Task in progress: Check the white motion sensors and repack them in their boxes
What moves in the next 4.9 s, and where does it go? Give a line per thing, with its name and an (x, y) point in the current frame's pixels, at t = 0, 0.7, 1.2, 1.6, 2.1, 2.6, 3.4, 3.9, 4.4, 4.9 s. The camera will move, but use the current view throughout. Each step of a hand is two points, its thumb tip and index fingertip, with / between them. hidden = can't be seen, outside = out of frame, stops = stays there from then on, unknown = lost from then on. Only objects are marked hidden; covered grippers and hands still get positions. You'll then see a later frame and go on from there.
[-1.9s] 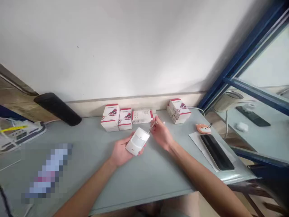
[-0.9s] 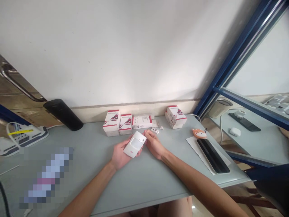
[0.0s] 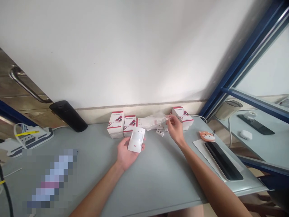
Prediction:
white motion sensor: (136, 139) (137, 142) (138, 144) (139, 145) (138, 146) (139, 149) (141, 150) (140, 151) (137, 148) (137, 148)
clear plastic bag: (156, 121) (156, 125) (154, 128) (155, 127) (156, 126) (153, 128) (156, 127) (154, 128) (152, 126) (152, 126)
left hand: (132, 138)/(139, 135) (133, 139)/(142, 139) (134, 140)/(144, 138) (135, 140)/(145, 142) (134, 141)/(146, 135) (134, 142)/(147, 136) (137, 143)/(150, 139) (136, 144)/(150, 140) (134, 142)/(147, 138) (133, 142)/(146, 138)
right hand: (168, 119)/(166, 118) (167, 121)/(165, 121) (166, 124)/(164, 123) (167, 124)/(165, 122) (167, 124)/(164, 122) (166, 126)/(162, 125) (169, 124)/(166, 123) (165, 129)/(162, 115) (154, 144)/(145, 125) (150, 137)/(147, 131)

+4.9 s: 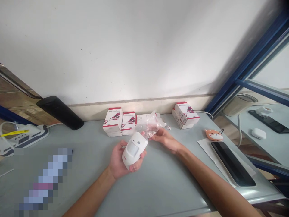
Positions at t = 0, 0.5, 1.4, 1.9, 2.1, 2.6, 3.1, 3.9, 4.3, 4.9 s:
white motion sensor: (135, 150) (135, 150) (141, 156) (143, 157) (141, 153) (141, 150) (143, 152) (142, 148) (146, 145) (147, 143)
clear plastic bag: (152, 125) (154, 129) (152, 133) (156, 134) (162, 128) (160, 128) (157, 132) (151, 133) (152, 134) (147, 137)
left hand: (131, 143)/(145, 139) (130, 143)/(145, 139) (136, 148)/(153, 148) (138, 149)/(155, 146) (136, 144)/(152, 139) (136, 144)/(149, 137) (138, 146)/(151, 145) (137, 143)/(148, 142) (142, 143)/(146, 137) (142, 144)/(144, 135)
right hand: (150, 137)/(146, 130) (151, 140)/(148, 130) (161, 130)/(151, 120) (165, 123)/(157, 117) (176, 115)/(169, 111) (173, 116)/(166, 113) (171, 118)/(163, 115) (155, 135)/(147, 122) (150, 137)/(148, 122) (141, 157)/(140, 129)

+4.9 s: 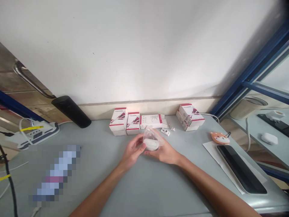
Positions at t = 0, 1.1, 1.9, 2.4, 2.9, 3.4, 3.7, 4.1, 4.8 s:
white motion sensor: (151, 142) (150, 138) (146, 135) (145, 137) (147, 138) (143, 142) (142, 137) stops
clear plastic bag: (152, 137) (150, 136) (146, 134) (145, 138) (147, 138) (144, 142) (143, 137) stops
left hand: (147, 143)/(149, 135) (150, 145)/(148, 136) (146, 142)/(146, 135) (137, 139)/(145, 138) (142, 141)/(146, 134) (145, 145)/(148, 139) (143, 141)/(143, 130) (140, 138)/(143, 133) (147, 145)/(134, 127)
right hand: (146, 155)/(145, 128) (150, 152)/(148, 135) (148, 149)/(146, 131) (147, 149)/(143, 136) (153, 137)/(149, 144) (150, 142)/(144, 138) (150, 139)/(149, 133) (162, 127)/(161, 125) (155, 135)/(154, 132)

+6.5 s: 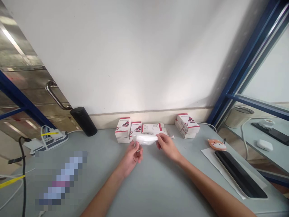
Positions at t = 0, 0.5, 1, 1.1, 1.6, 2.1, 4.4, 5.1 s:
white motion sensor: (146, 139) (144, 139) (158, 133) (159, 131) (179, 119) (161, 128) hidden hidden
clear plastic bag: (146, 139) (144, 139) (158, 133) (159, 131) (179, 119) (161, 128) hidden hidden
red and white sensor box: (152, 128) (152, 128) (152, 128) (153, 127) (154, 120) (148, 138) (151, 143) (150, 140)
small white mounting bracket: (167, 139) (167, 139) (167, 139) (167, 139) (167, 139) hidden (153, 141) (153, 139)
left hand: (139, 141)/(140, 146) (138, 129)/(140, 141) (164, 128)/(162, 126) (165, 124)/(162, 124) (161, 128)/(158, 116) (150, 140)/(148, 129) (155, 146)/(142, 135) (152, 144)/(145, 135)
right hand: (156, 134)/(159, 145) (153, 143)/(154, 146) (153, 142)/(158, 122) (156, 140)/(160, 121) (171, 122)/(185, 115) (156, 135)/(165, 128) (159, 142)/(153, 135) (165, 134)/(160, 130)

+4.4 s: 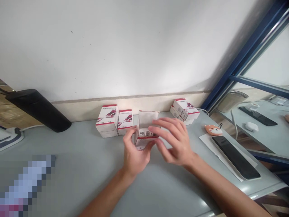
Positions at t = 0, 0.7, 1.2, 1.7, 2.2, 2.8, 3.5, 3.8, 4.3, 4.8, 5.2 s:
red and white sensor box: (146, 136) (144, 133) (147, 136) (144, 135) (141, 135) (147, 139) (146, 139) (134, 132) (128, 122) (122, 115) (123, 115)
small white mounting bracket: (148, 133) (148, 131) (148, 132) (148, 133) (143, 131) hidden hidden hidden hidden hidden hidden
left hand: (152, 140)/(135, 128) (148, 138)/(139, 128) (149, 141)/(144, 133) (151, 140)/(139, 132) (150, 138)/(136, 129) (154, 143)/(144, 131) (152, 142)/(146, 132) (131, 130)/(115, 122) (109, 124)/(106, 116) (107, 124)/(104, 119) (108, 123)/(103, 117)
right hand: (159, 136)/(151, 129) (166, 124)/(161, 120) (154, 130)/(159, 135) (155, 136)/(155, 137) (155, 134)/(150, 128) (152, 138)/(159, 129) (154, 138)/(153, 135) (146, 148)/(143, 128) (133, 135)/(129, 126) (120, 128)/(116, 123) (167, 106)/(164, 100)

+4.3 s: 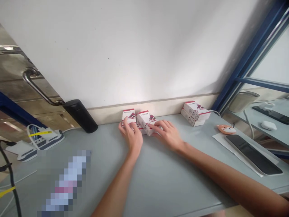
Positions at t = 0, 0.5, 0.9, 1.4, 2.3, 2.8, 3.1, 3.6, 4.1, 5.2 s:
red and white sensor box: (147, 121) (141, 116) stops
red and white sensor box: (196, 110) (196, 110) (196, 110) (191, 107) (160, 124) (169, 129) (167, 126) (167, 127) (167, 125) (164, 127)
left hand: (132, 123)/(129, 117) (130, 124)/(127, 120) (131, 123)/(127, 118) (159, 133)/(164, 129) (165, 133)/(150, 116) (165, 135)/(167, 120) (165, 134)/(163, 120) (166, 135)/(168, 123) (164, 135)/(166, 123) (163, 133)/(164, 118)
right hand: (152, 132)/(149, 125) (140, 127)/(137, 123) (180, 107)/(176, 102) (191, 108)/(191, 104) (166, 132)/(166, 121) (175, 119)/(174, 127) (167, 129)/(165, 121) (172, 122)/(172, 120) (179, 114)/(173, 116) (169, 123)/(166, 123)

